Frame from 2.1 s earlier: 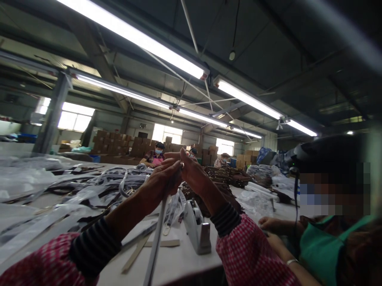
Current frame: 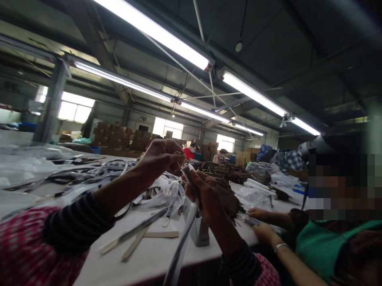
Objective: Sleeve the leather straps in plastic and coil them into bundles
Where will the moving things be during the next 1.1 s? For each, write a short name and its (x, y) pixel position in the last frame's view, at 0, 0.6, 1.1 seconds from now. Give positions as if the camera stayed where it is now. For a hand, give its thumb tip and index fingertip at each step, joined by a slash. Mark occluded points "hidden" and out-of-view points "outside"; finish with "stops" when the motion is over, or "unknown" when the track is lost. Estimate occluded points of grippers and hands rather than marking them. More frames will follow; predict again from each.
left hand: (191, 158)/(185, 157) (189, 165)/(187, 161) (184, 172)/(182, 182)
right hand: (192, 169)/(187, 182) (193, 161)/(193, 174) (192, 162)/(190, 178)

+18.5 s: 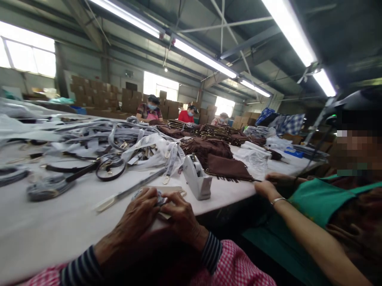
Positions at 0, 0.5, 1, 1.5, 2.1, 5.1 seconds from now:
leather strap in a clear plastic sleeve: (158, 200) (151, 200) (150, 195) (148, 194) (143, 195) (150, 194)
beige paper strip: (164, 210) (156, 192) (155, 193) hidden hidden hidden
left hand: (159, 202)/(160, 211) (155, 194)/(153, 190) (156, 191)/(153, 188) (155, 203)/(156, 203) (150, 198)/(152, 200) unknown
right hand: (164, 213)/(155, 211) (160, 201)/(156, 203) (148, 200)/(156, 199) (149, 200)/(152, 199) (150, 190)/(147, 192) (154, 198)/(152, 197)

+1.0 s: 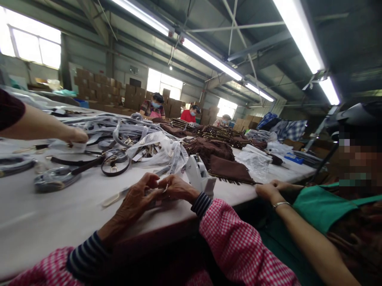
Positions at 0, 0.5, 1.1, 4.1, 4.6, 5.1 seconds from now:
left hand: (163, 189)/(159, 186) (161, 201)/(162, 200) (157, 195)/(158, 198) unknown
right hand: (155, 197)/(163, 197) (155, 197)/(159, 197) (157, 188)/(154, 190) (160, 196)/(157, 195) unknown

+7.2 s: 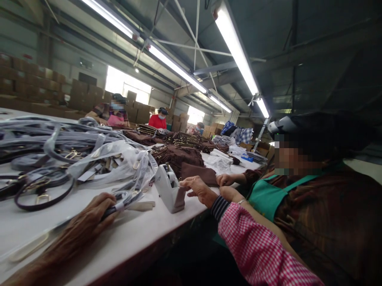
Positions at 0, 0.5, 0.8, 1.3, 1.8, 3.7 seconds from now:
leather strap in a clear plastic sleeve: (118, 206) (117, 201) (117, 197) (115, 197) (115, 199) (112, 209)
beige paper strip: (120, 205) (119, 201) (117, 197) (116, 197) (116, 198) hidden
piece of clear tape: hidden (184, 186) (184, 196) (128, 200) (119, 198) hidden
left hand: (118, 209)/(116, 210) (118, 205)/(117, 205) (117, 200)/(117, 201) (116, 198)/(116, 204) (119, 198)/(116, 207) unknown
right hand: (178, 181)/(180, 186) (186, 188)/(188, 190) (183, 196)/(189, 199) (130, 201)/(135, 209) (118, 198)/(126, 207) (120, 203)/(122, 204)

